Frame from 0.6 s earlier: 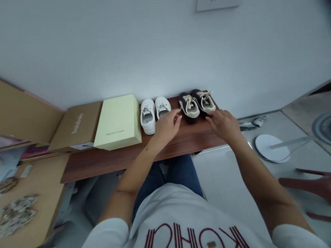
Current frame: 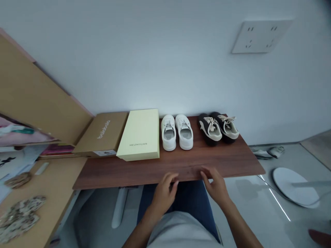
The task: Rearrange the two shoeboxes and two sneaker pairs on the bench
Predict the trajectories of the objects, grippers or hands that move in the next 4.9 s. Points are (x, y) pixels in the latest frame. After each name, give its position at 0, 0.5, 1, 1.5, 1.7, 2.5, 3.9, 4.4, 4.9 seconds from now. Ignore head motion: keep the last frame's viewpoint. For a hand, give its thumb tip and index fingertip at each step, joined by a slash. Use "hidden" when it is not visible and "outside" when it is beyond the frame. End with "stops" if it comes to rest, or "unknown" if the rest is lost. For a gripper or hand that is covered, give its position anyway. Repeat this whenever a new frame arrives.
brown cardboard shoebox: (102, 133) (102, 133) (102, 133) (102, 133) (102, 133) (102, 133) (100, 134) (103, 143) (110, 140)
pale yellow shoebox: (140, 134) (140, 134) (140, 134) (140, 134) (140, 134) (145, 132) (151, 137) stops
white sneaker: (169, 132) (173, 128) (179, 134) stops
white sneaker: (184, 132) (193, 128) (197, 132) stops
black sneaker with cream stripe: (209, 129) (209, 129) (209, 129) (216, 132) (221, 134) stops
black sneaker with cream stripe: (226, 127) (226, 127) (226, 127) (235, 126) (236, 129) stops
left hand: (176, 181)/(179, 175) (175, 136)/(174, 136) (209, 149)/(206, 136) unknown
right hand: (202, 174)/(200, 168) (198, 136)/(199, 138) (229, 138)/(234, 134) (250, 136)/(244, 137) (252, 145)/(251, 143) (160, 149)/(163, 141) (113, 147)/(122, 141) (116, 165)/(131, 152) (116, 151)/(131, 139)

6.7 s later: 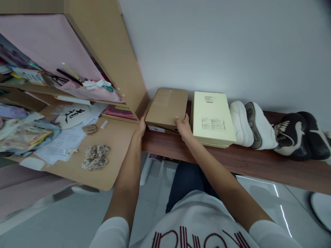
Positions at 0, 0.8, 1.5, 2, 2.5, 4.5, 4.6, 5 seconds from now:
brown cardboard shoebox: (168, 110) (156, 99) (157, 103) (157, 102) (161, 102) (165, 106) stops
left hand: (144, 114)/(149, 114) (130, 105)/(135, 101) (142, 102)/(142, 97) (141, 103)/(144, 100) (147, 113)/(153, 114) (142, 109)/(134, 103) (146, 108)/(138, 102) (189, 118)/(189, 114)
right hand: (176, 117)/(185, 112) (170, 120)/(179, 113) (164, 119)/(167, 117) (154, 107)/(165, 100) (164, 108)/(174, 99) (187, 110)/(189, 102) (190, 109)/(193, 102) (225, 117)/(226, 110)

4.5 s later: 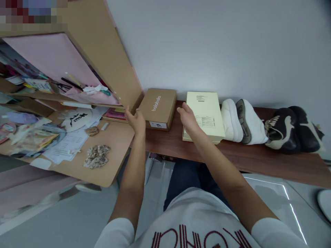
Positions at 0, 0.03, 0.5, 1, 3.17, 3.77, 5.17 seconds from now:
pale yellow shoebox: (204, 116) (204, 116) (202, 117) (200, 116) (194, 114) (188, 115) (186, 113)
left hand: (137, 110)/(130, 106) (141, 109)/(133, 104) (182, 117)/(182, 113) (183, 123)/(185, 123) (179, 125)/(175, 123) (173, 125)/(168, 124) (229, 135)/(224, 133)
right hand: (177, 109)/(181, 102) (180, 109)/(184, 102) (214, 114)/(216, 109) (212, 122)/(219, 114) (215, 126)/(206, 122) (207, 127)/(199, 124) (245, 142)/(252, 134)

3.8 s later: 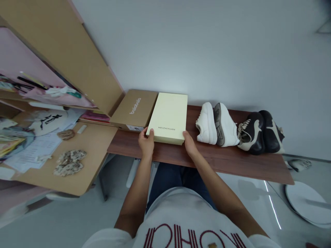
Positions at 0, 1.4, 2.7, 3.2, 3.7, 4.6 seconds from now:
white sneaker: (207, 124) (207, 122) (193, 118) (197, 116) (195, 120) (195, 120)
white sneaker: (226, 125) (223, 124) (212, 121) stops
black sneaker with cream stripe: (251, 133) (251, 133) (251, 133) (251, 133) (252, 131) (240, 120)
black sneaker with cream stripe: (272, 132) (272, 132) (272, 132) (272, 132) (271, 131) (259, 122)
left hand: (151, 129)/(148, 127) (207, 138)/(203, 136) (198, 132)/(199, 131) (210, 131)/(211, 123) (252, 151)/(246, 144) (248, 141)/(247, 138)
right hand: (184, 131)/(179, 127) (221, 145)/(227, 137) (209, 135)/(210, 132) (222, 137)/(221, 131) (267, 148)/(273, 146) (255, 141)/(255, 137)

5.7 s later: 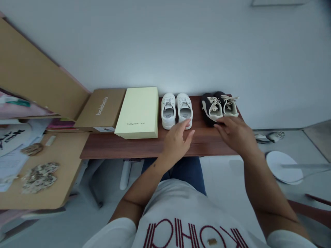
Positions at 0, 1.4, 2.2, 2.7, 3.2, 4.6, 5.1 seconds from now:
brown cardboard shoebox: (101, 110) (101, 110) (101, 110) (101, 110) (101, 110) (99, 108) (106, 123)
pale yellow shoebox: (138, 112) (138, 112) (138, 112) (138, 112) (146, 112) (143, 116) (143, 116)
white sneaker: (168, 111) (178, 107) (177, 111) stops
white sneaker: (185, 110) (197, 113) stops
black sneaker with cream stripe: (212, 109) (212, 109) (219, 104) (215, 109) stops
black sneaker with cream stripe: (228, 106) (228, 106) (239, 101) (232, 107) stops
left hand: (192, 131)/(191, 120) (167, 116)/(169, 115) (221, 109)/(219, 108) (158, 147)/(153, 138) unknown
right hand: (218, 126)/(215, 122) (207, 126)/(203, 129) (247, 114)/(244, 115) (234, 127)/(239, 121) (158, 130)/(161, 125) (103, 122)/(118, 113) (125, 156)/(122, 157)

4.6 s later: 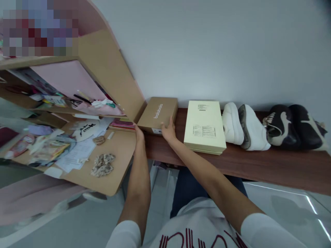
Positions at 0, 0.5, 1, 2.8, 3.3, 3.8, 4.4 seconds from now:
brown cardboard shoebox: (158, 115) (165, 128) (163, 122) (164, 120) (164, 120) (164, 120) (158, 110)
right hand: (162, 127)/(170, 120) (181, 162)/(174, 163) (177, 146)/(178, 132) (173, 124)/(183, 117) unknown

